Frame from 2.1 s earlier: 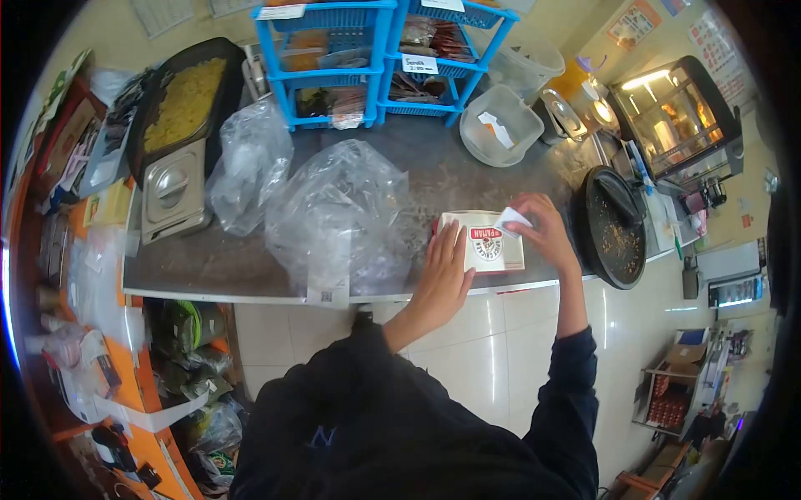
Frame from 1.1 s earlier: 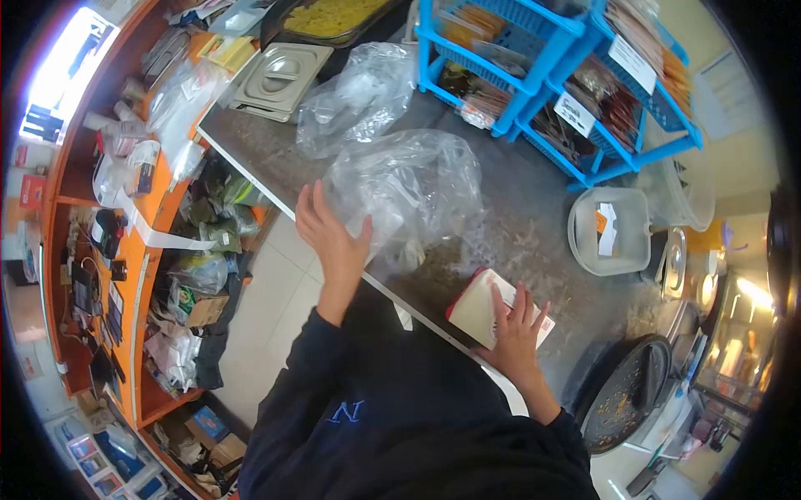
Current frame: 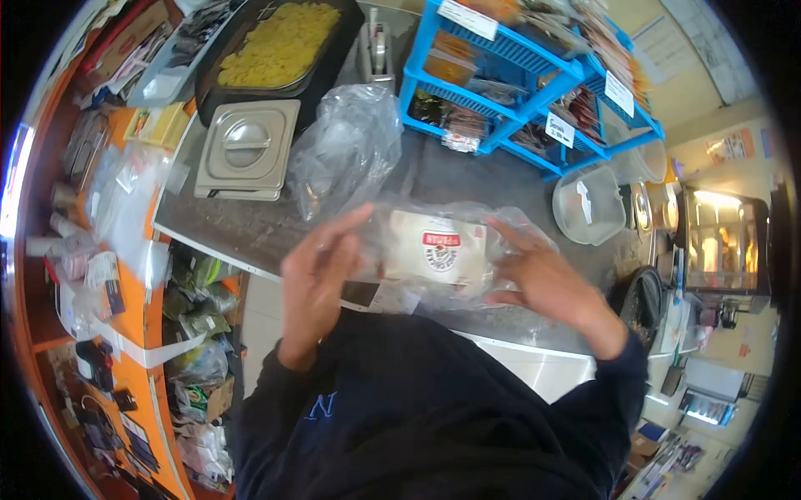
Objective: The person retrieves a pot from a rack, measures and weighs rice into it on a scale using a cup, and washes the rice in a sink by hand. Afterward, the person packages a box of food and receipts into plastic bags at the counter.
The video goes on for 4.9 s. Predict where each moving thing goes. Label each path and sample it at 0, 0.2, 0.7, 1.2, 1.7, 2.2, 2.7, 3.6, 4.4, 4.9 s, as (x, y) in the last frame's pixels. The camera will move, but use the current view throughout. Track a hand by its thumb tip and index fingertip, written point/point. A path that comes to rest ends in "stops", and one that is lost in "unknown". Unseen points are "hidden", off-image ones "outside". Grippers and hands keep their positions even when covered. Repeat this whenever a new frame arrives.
cream and red food box: (436, 251) (438, 248) (420, 250) (439, 253) (441, 258) (441, 258) (441, 258) (441, 258) (449, 248) (451, 299)
clear plastic bag: (444, 252) (459, 239) (453, 246) (488, 261) (497, 247) (500, 239) (512, 234) (493, 258) (441, 304) (443, 294)
dark and orange promo card: hidden hidden hidden hidden (595, 209) (609, 208) (626, 207) (496, 250) hidden hidden
white sticker label: (478, 237) (489, 229) hidden hidden hidden hidden hidden (540, 253) hidden hidden
left hand: (350, 241)/(354, 209) (364, 235)/(370, 210) (399, 294)/(399, 267) (464, 322)/(446, 252) (493, 248)/(457, 183) (500, 236)/(460, 177) (515, 242)/(445, 169) (365, 268)/(362, 258) (474, 294)/(478, 253) (464, 319)/(476, 301)
right hand: (500, 306)/(499, 276) (513, 276)/(513, 259) (428, 276)/(411, 230) (440, 274)/(430, 245) (603, 200)/(603, 193) (579, 202)/(578, 195) (620, 238)/(626, 234) (589, 308)/(584, 277) (387, 342)/(385, 312) (359, 280)/(395, 259)

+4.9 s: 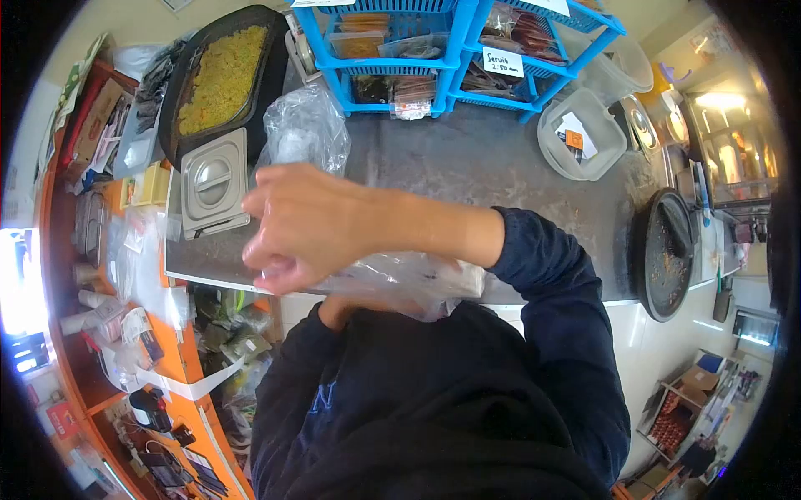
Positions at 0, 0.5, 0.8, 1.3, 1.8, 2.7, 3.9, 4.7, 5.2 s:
cream and red food box: (432, 275) (370, 264) (295, 285) (258, 342) (183, 380) (158, 264) (139, 268) (120, 266) (110, 256)
clear plastic bag: (394, 278) (341, 269) (282, 294) (238, 369) (172, 409) (149, 274) (136, 267) (155, 257) (131, 267)
printed paper receipt: hidden hidden (402, 257) (340, 282) (204, 261) (196, 212) stops
dark and orange promo card: hidden hidden hidden hidden hidden (150, 282) (143, 282) (130, 275) hidden
left hand: (435, 298)/(450, 274) (264, 272)/(294, 287) (202, 310)/(225, 333) (206, 379)/(235, 385) (166, 403)/(176, 405) (153, 252)/(155, 256) (138, 250)/(150, 254) (139, 254)/(130, 249) (136, 254)/(138, 248)
right hand: (274, 287)/(301, 260) (428, 159)/(436, 142) (414, 239)/(424, 210) (328, 259)/(328, 250) (172, 251)/(168, 248) (128, 196)/(132, 193) (122, 186)/(121, 186) (178, 257)/(179, 253) (140, 257)/(144, 254)

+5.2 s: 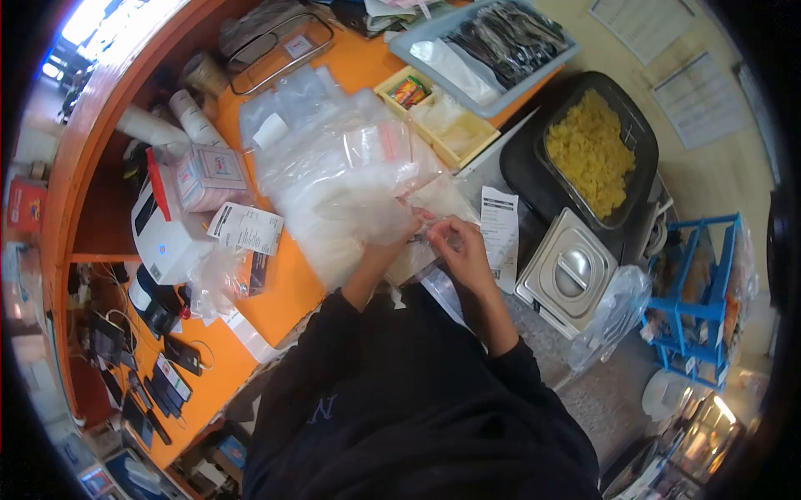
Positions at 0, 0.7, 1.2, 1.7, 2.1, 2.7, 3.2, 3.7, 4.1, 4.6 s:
cream and red food box: (432, 219) (432, 219) (432, 219) (432, 219) (432, 219) (414, 227) (393, 238) (413, 234) stops
clear plastic bag: (394, 222) (398, 219) (399, 219) (400, 233) (407, 240) (412, 232) (420, 235) (403, 229) stops
left hand: (421, 219)/(421, 207) (432, 221)/(422, 210) (431, 225)/(422, 211) (425, 238)/(426, 222) (425, 232)/(424, 220) (426, 230)/(423, 217) (410, 239)/(400, 204) (239, 338)/(236, 329) (238, 335)/(230, 328) (214, 372)/(222, 365)
right hand: (432, 234)/(436, 234) (434, 231)/(431, 228) (436, 227)/(433, 228) (439, 227)/(438, 233) (440, 226)/(445, 222) (432, 222)/(436, 224) (452, 221)/(454, 209) (232, 352)/(225, 345) (219, 333)/(217, 330) (239, 370)/(216, 373)

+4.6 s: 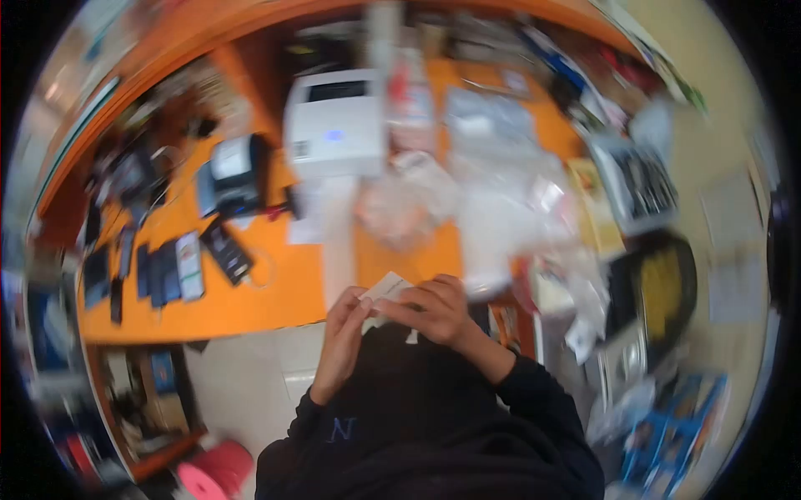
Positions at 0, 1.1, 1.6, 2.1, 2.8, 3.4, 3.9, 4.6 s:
printed paper receipt: (582, 340) (582, 320) (594, 292) (589, 294) (582, 313) stops
white printed label strip: (386, 294) (633, 399) (581, 302) (582, 289) hidden hidden hidden hidden
left hand: (360, 301)/(373, 298) (601, 309)/(610, 291) (594, 295)/(600, 284) (596, 282)/(608, 270) (594, 304)/(607, 298) (594, 303)/(607, 299) (594, 304)/(607, 299) (590, 301)/(599, 293)
right hand: (404, 314)/(384, 303) (657, 397)/(656, 396) (594, 311)/(599, 306) (591, 294)/(599, 297) (665, 385)/(657, 392) (652, 394)/(648, 402) (653, 401)/(650, 402) (609, 292)/(610, 289)

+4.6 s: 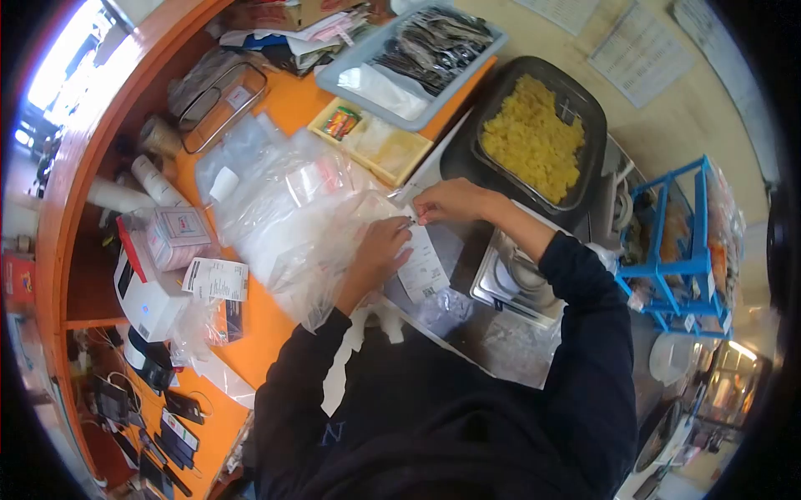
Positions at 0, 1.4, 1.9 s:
cream and red food box: (373, 231) (300, 326) hidden
clear plastic bag: (344, 250) (270, 353) hidden
printed paper receipt: (421, 260) (350, 349) hidden
left hand: (409, 252)/(408, 239) (352, 377)/(347, 366) (196, 486)/(188, 488)
right hand: (424, 224)/(429, 216) (406, 171)/(407, 164) (168, 440)/(167, 438)

